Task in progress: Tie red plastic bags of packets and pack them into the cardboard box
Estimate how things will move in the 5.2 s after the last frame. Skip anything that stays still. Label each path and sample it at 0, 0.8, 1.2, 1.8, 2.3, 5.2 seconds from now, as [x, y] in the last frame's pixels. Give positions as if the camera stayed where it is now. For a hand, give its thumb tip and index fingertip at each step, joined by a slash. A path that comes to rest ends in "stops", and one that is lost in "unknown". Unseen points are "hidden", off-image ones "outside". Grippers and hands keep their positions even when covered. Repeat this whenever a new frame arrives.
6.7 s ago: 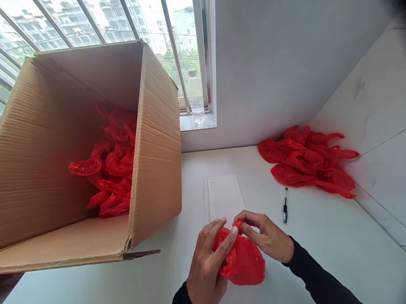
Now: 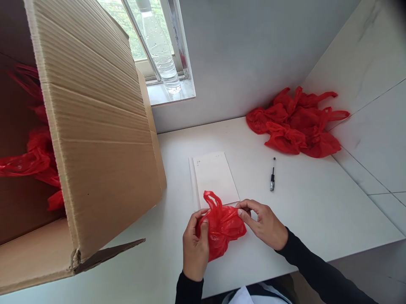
red plastic bag with packets: [221, 226] [216, 225] [222, 230] [215, 223] [231, 221] [222, 236]
left hand: [207, 218]/[207, 209] [203, 237]/[202, 224] [210, 233]/[215, 226] [187, 221]/[187, 215] [186, 233]/[185, 229] [189, 235]/[198, 261]
right hand: [240, 209]/[235, 211] [245, 211]/[241, 210] [236, 229]/[230, 221] [259, 212]/[257, 213] [277, 211]/[278, 200] unknown

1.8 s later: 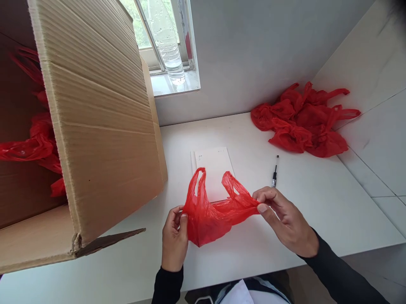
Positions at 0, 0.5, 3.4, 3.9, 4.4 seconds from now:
red plastic bag with packets: [214, 217] [230, 215] [221, 229] [224, 227] [227, 223]
left hand: [187, 213]/[186, 208] [186, 225]/[185, 221] [188, 227]/[196, 252] [196, 234]/[200, 216] [205, 240]/[194, 218]
right hand: [260, 208]/[258, 208] [279, 207]/[280, 196] unknown

